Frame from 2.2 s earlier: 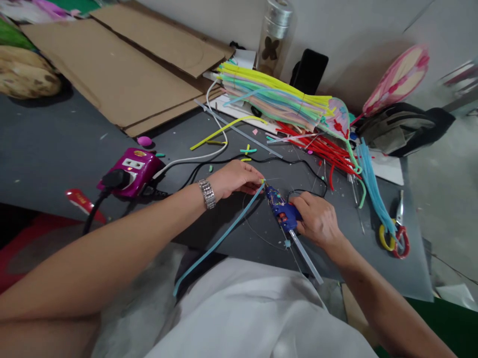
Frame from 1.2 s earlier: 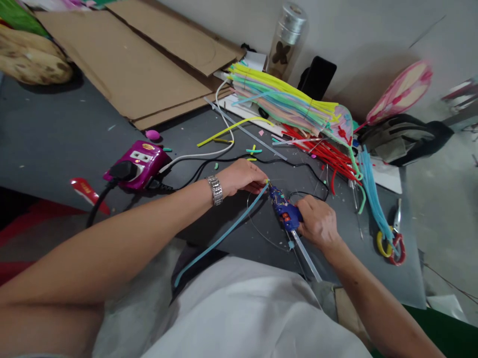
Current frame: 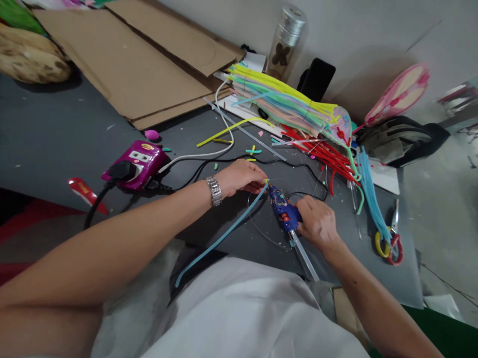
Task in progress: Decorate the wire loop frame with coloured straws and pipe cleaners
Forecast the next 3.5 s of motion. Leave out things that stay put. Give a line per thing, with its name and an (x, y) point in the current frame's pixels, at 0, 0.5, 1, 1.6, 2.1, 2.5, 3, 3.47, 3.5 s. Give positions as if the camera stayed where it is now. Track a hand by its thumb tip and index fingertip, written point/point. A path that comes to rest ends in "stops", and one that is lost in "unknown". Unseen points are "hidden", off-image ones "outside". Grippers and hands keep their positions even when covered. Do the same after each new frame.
blue hot glue gun: (285, 212) (285, 211) (342, 205) (338, 240) (337, 241) (343, 241) stops
long light blue pipe cleaner: (221, 239) (221, 238) (220, 240) (223, 240) (225, 241) (220, 237) (218, 242) (225, 247) (224, 249)
left hand: (268, 184)/(265, 179) (270, 184)/(265, 179) (271, 184)/(265, 179) (273, 187)/(265, 181) (278, 192)/(268, 184) (262, 188)/(264, 188) (258, 193)/(262, 189) (262, 200)/(265, 197) (262, 200)/(264, 198)
right hand: (297, 210)/(297, 215) (291, 213)/(290, 207) (330, 215)/(333, 209) (347, 253)/(347, 239) (342, 227)/(334, 221) (273, 187)/(272, 189) stops

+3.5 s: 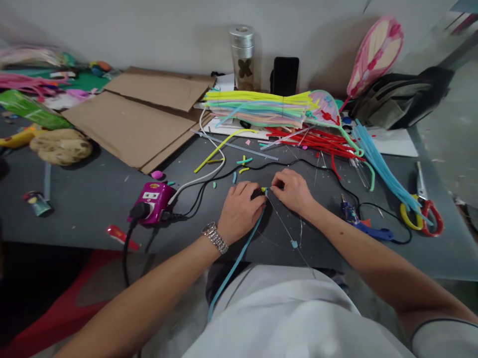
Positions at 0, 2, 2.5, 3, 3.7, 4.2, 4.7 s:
long light blue pipe cleaner: (239, 258) (256, 225) (255, 230) (255, 235) (244, 254) stops
thin wooden stick: hidden hidden hidden (465, 148) (297, 154) (269, 154) (267, 154)

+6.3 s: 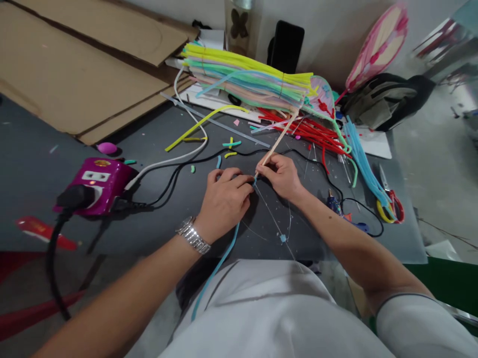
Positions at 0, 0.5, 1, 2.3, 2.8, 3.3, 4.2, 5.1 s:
blue hot glue gun: (338, 211) (338, 211) (338, 211) hidden (294, 193) (289, 192) (282, 201) hidden
long light blue pipe cleaner: (226, 255) (225, 256) (224, 253) (221, 256) (219, 256) stops
thin wooden stick: (281, 136) (270, 146) (280, 148) (290, 149) stops
left hand: (248, 194)/(253, 196) (248, 194)/(253, 196) (252, 185)/(252, 181) (247, 188)/(249, 182) (243, 188)/(249, 182) (243, 186)/(247, 182) (248, 190)/(255, 180) (245, 188)/(254, 180)
right hand: (256, 166)/(259, 170) (254, 168)/(258, 174) (284, 171)/(286, 173) unknown

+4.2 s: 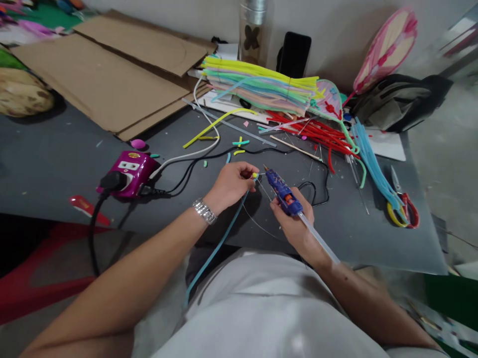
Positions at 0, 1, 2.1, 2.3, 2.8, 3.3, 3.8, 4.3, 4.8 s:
blue hot glue gun: (284, 194) hidden (281, 188) (283, 188) (282, 188) (282, 189) (301, 184) (369, 212) (361, 208)

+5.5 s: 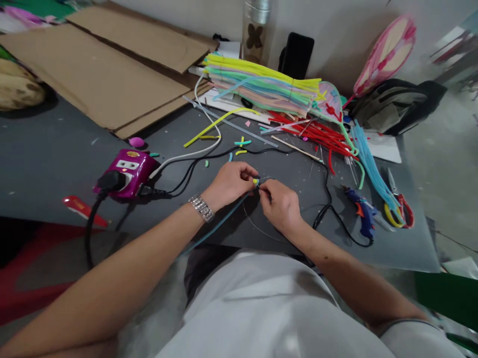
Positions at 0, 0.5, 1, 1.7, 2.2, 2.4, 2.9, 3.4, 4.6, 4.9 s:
wire loop frame: (267, 211) (267, 214) (266, 214) (268, 214) (268, 214) (269, 214) (269, 214) (272, 213) (312, 203) (309, 192)
long light blue pipe cleaner: (220, 224) (214, 232) (215, 229) (215, 232) (182, 252) (173, 242) (178, 236) (186, 202) (447, 194) (390, 166)
left hand: (253, 186)/(258, 179) (250, 189)/(257, 181) (245, 191)/(252, 184) (242, 194)/(248, 188) (240, 200)/(241, 193) (244, 196)/(240, 190) (242, 196)/(242, 192) (254, 193)/(250, 185) (307, 170)/(296, 163) (307, 160)/(295, 154)
right hand: (264, 191)/(260, 194) (262, 193)/(257, 194) (263, 195)/(256, 195) (263, 195)/(257, 196) (262, 194)/(256, 194) (263, 195)/(256, 193) (263, 195)/(257, 194) (265, 194)/(256, 192) (312, 179)/(303, 180) (342, 201)/(339, 199)

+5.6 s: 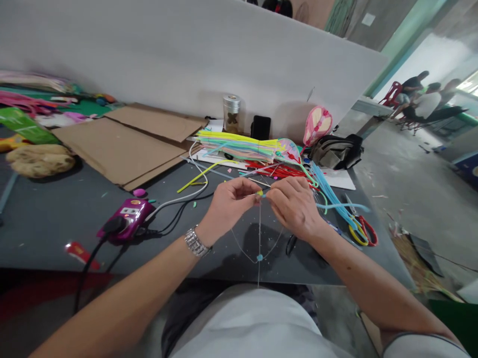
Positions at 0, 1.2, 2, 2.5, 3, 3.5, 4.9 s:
long light blue pipe cleaner: (325, 207) (319, 204) (317, 203) (316, 195) (300, 158) (283, 180) (288, 164)
left hand: (266, 196)/(259, 193) (243, 174)/(238, 185) (259, 201)/(256, 200) (259, 205)/(255, 202) (261, 207)/(256, 202) (259, 204)/(253, 202) (251, 200)/(251, 199)
right hand: (269, 197)/(268, 202) (273, 196)/(266, 197) (267, 201)/(265, 205) (264, 199)/(263, 203) (262, 193)/(261, 194) (262, 204)/(258, 208) (260, 197)/(258, 201)

